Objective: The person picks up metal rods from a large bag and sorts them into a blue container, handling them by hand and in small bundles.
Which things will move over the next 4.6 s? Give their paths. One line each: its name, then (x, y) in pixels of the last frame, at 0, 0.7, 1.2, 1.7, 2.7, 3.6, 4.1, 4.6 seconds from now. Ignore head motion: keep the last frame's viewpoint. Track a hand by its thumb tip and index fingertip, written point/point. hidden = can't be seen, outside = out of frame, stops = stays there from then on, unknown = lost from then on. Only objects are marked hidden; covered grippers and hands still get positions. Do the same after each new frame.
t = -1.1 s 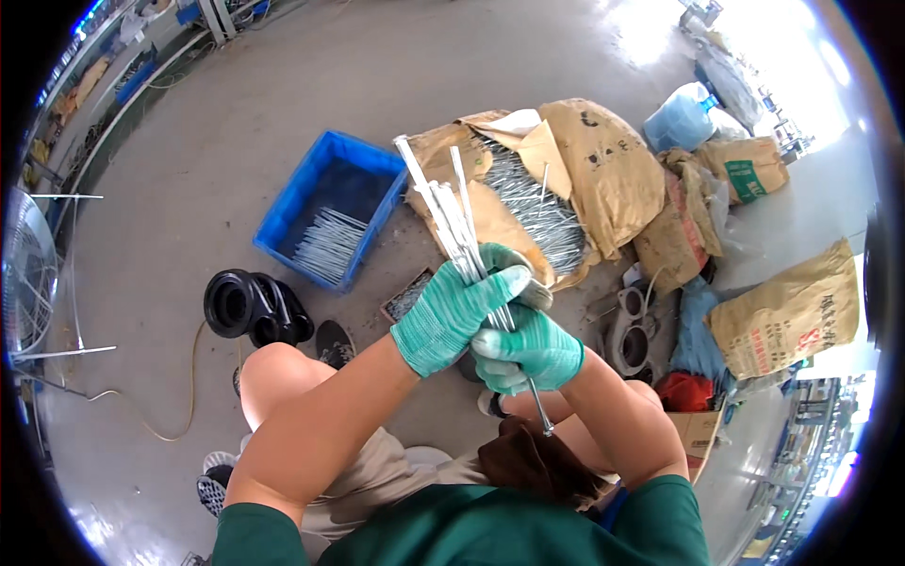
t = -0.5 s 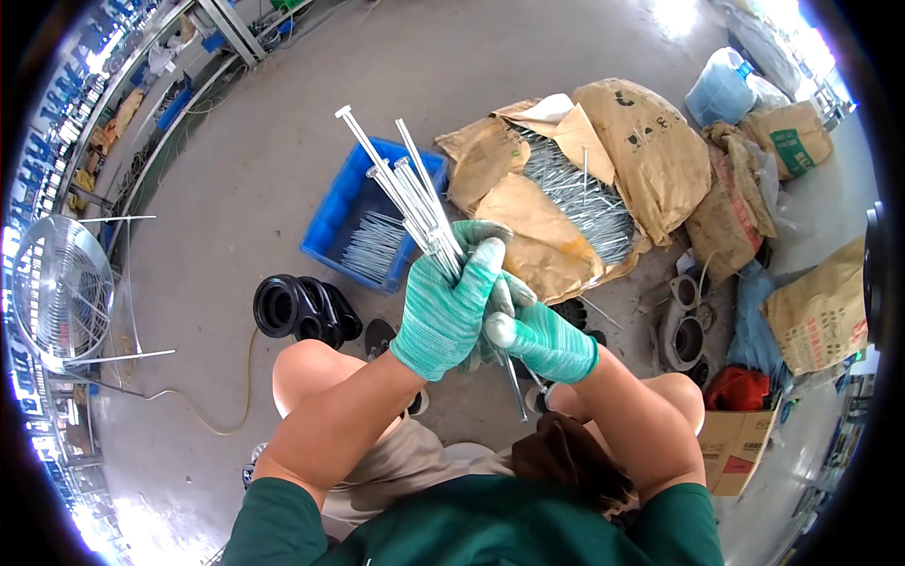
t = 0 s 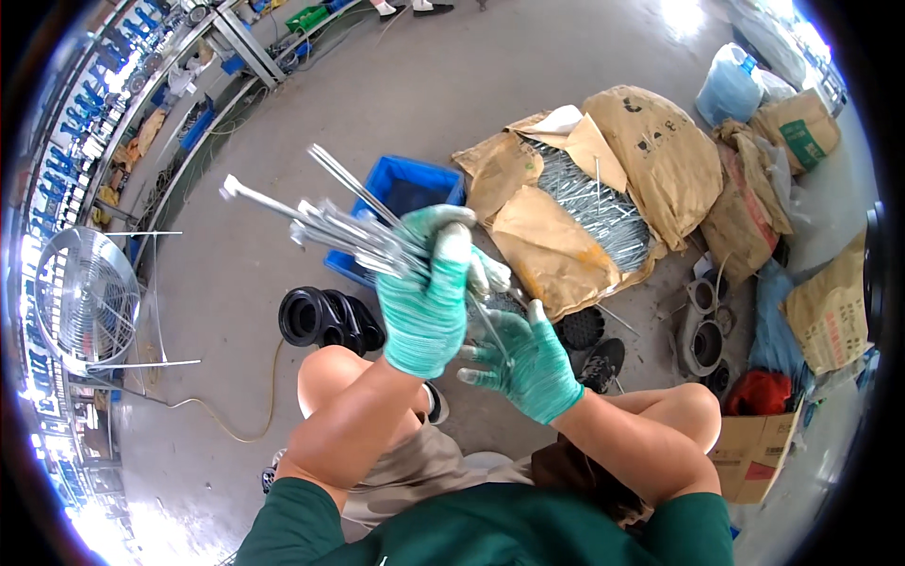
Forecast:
bundle of long metal bolts: (389, 249) (407, 280) (441, 280) (484, 322) (542, 306) (531, 318) (537, 312) (543, 315)
left hand: (467, 233)/(471, 220) (467, 252)/(473, 243) (505, 278)/(479, 223) (532, 326)/(523, 319) (419, 289)/(516, 262) (521, 351)/(532, 344) (518, 340)/(529, 344) (526, 348)/(537, 356)
right hand: (545, 295)/(487, 313) (531, 273)/(502, 289) (520, 272)/(493, 297) (498, 292)/(477, 299) (576, 227)/(596, 254) (549, 279)/(529, 260) (582, 250)/(545, 239) (570, 271)/(537, 253)

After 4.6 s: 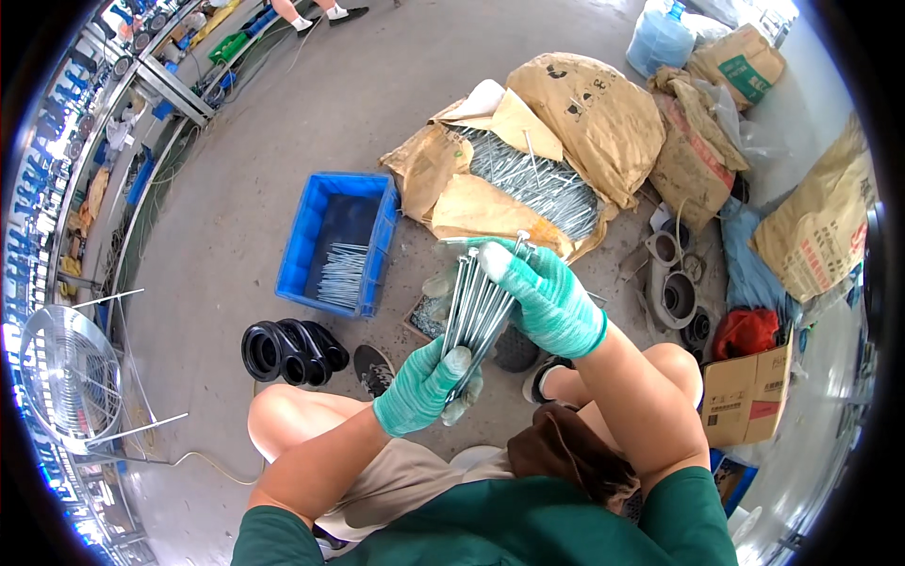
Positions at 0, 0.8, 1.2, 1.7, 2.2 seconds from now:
bundle of long metal bolts: (474, 314) (488, 308) (478, 334) (451, 306) (474, 341)
left hand: (465, 350)/(484, 353) (468, 353)/(482, 357) (479, 362)/(485, 365) (455, 320)/(474, 329) (480, 362)/(490, 372)
right hand: (487, 266)/(451, 252) (518, 226)/(463, 242) (669, 137)/(641, 164) (431, 418)/(419, 402) (458, 295)/(445, 310)

